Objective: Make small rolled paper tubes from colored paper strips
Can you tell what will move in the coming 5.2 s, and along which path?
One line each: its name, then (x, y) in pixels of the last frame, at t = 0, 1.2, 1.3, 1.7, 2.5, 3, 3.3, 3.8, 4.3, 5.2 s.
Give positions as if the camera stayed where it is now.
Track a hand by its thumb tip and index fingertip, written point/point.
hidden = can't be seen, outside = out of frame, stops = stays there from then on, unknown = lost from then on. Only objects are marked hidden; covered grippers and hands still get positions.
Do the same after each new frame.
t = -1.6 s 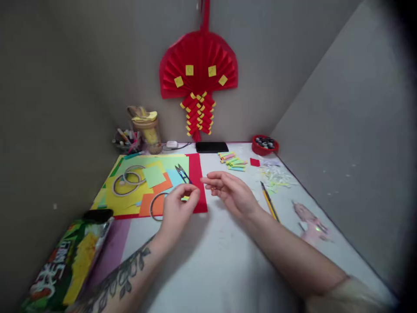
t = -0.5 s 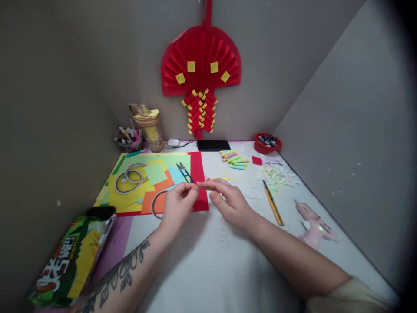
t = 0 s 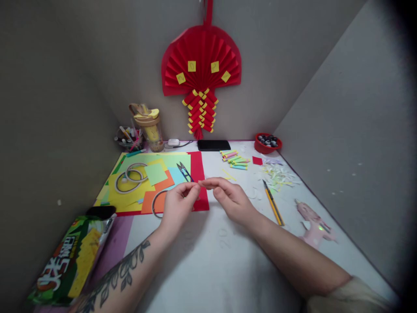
right hand: (213, 189)/(202, 184) (216, 183)/(203, 181) (216, 184)/(203, 182) (210, 194)/(199, 184) (218, 184)/(204, 182) (219, 183)/(206, 187) (216, 185)/(204, 188) (215, 186)/(203, 186) (212, 188)/(200, 190) (229, 173)/(210, 171)

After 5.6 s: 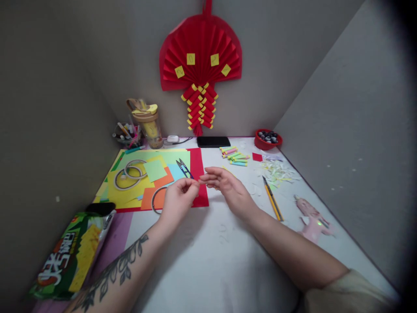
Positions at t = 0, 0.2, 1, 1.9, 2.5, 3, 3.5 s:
orange paper square: (164, 177) (164, 177) (164, 177) (164, 177) (161, 175) (187, 179) (192, 212)
left hand: (199, 185)/(199, 187) (198, 183)/(199, 185) (207, 199)/(211, 202) (193, 222)/(190, 236) (191, 221)/(188, 232) (181, 206)/(184, 212) (192, 216)/(189, 212)
right hand: (224, 178)/(207, 170) (223, 176)/(209, 168) (217, 163)/(206, 163) (166, 180)/(160, 166) (165, 167)/(160, 158) (195, 165)/(196, 161) (226, 163)/(208, 177)

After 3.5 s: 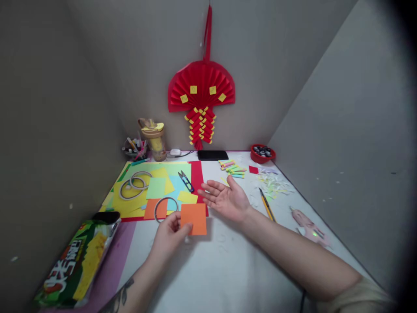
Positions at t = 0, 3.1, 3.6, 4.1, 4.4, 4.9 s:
left hand: (193, 224)/(191, 221) (199, 228)/(198, 225) (198, 227)/(197, 226) unknown

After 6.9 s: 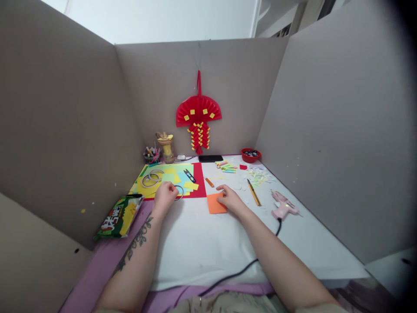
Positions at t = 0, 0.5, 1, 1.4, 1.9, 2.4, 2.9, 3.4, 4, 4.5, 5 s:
thin roll of double-sided tape: (176, 192) (176, 192) (177, 192) (177, 178) (198, 189) (206, 194) (209, 197) (208, 198) (206, 196) (198, 194) (181, 191)
short white strip of tape: hidden hidden hidden hidden hidden hidden hidden hidden hidden (213, 195) (228, 190)
left hand: (176, 189)/(175, 192) (173, 192)/(177, 193) (176, 201)/(176, 202) (179, 186)/(179, 188) (202, 197)/(202, 192) (207, 206)/(211, 204) (207, 209)/(214, 210) (208, 207)/(212, 207) (205, 205)/(211, 206) (200, 200)/(203, 201) (191, 194)/(190, 190)
right hand: (220, 200)/(217, 191) (221, 201)/(216, 192) (226, 200)/(217, 196) (231, 202)/(221, 196) (223, 207)/(213, 205) (217, 196)/(213, 195) (219, 194)/(214, 192) (220, 193)/(217, 195) (218, 194)/(216, 195) (220, 192)/(219, 194) (231, 183)/(231, 185)

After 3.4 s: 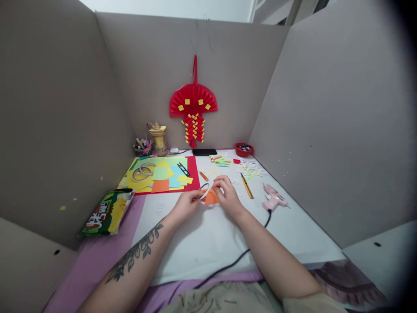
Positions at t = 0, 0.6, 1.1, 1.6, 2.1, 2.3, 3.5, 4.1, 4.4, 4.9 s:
thin roll of double-sided tape: (203, 192) (201, 191) (192, 188) (175, 185) stops
short white strip of tape: hidden hidden (208, 189) (223, 184) (219, 195) (215, 198) (212, 201) stops
left hand: (202, 201)/(207, 201) (200, 199)/(206, 200) (195, 194)/(198, 195) (185, 189)/(183, 185) (205, 199)/(209, 198) (205, 199)/(208, 198) (204, 201)/(208, 199) stops
right hand: (215, 187)/(213, 189) (213, 188)/(211, 189) (215, 186)/(214, 189) (226, 177)/(226, 179) (226, 192)/(231, 192) (223, 194)/(227, 189) (218, 198)/(223, 194) stops

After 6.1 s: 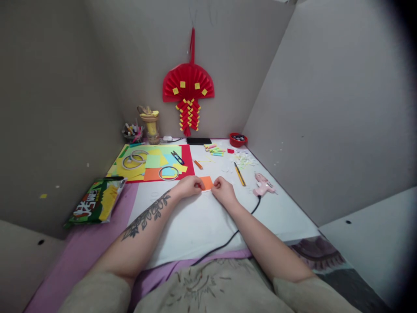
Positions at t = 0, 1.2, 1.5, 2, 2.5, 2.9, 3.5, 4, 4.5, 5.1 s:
thin roll of double-sided tape: (169, 173) (169, 173) (169, 173) (169, 173) (169, 173) (168, 173) (191, 166) (204, 177) (203, 179) (197, 180)
left hand: (198, 190)/(204, 190) (198, 191)/(206, 191) (199, 191)/(206, 192) (198, 190)/(203, 190) (197, 190)/(202, 189) (184, 182)/(187, 182) (191, 171)/(189, 174) (203, 181)/(201, 183) (202, 183)/(200, 185) (196, 183)/(195, 190)
right hand: (216, 189)/(215, 187) (215, 188)/(215, 186) (216, 188)/(215, 186) (222, 187)/(215, 185) (217, 191)/(212, 193) (226, 187)/(218, 188) (217, 180)/(211, 174) (213, 177)/(208, 173) (211, 178)/(207, 178) (219, 177)/(216, 178)

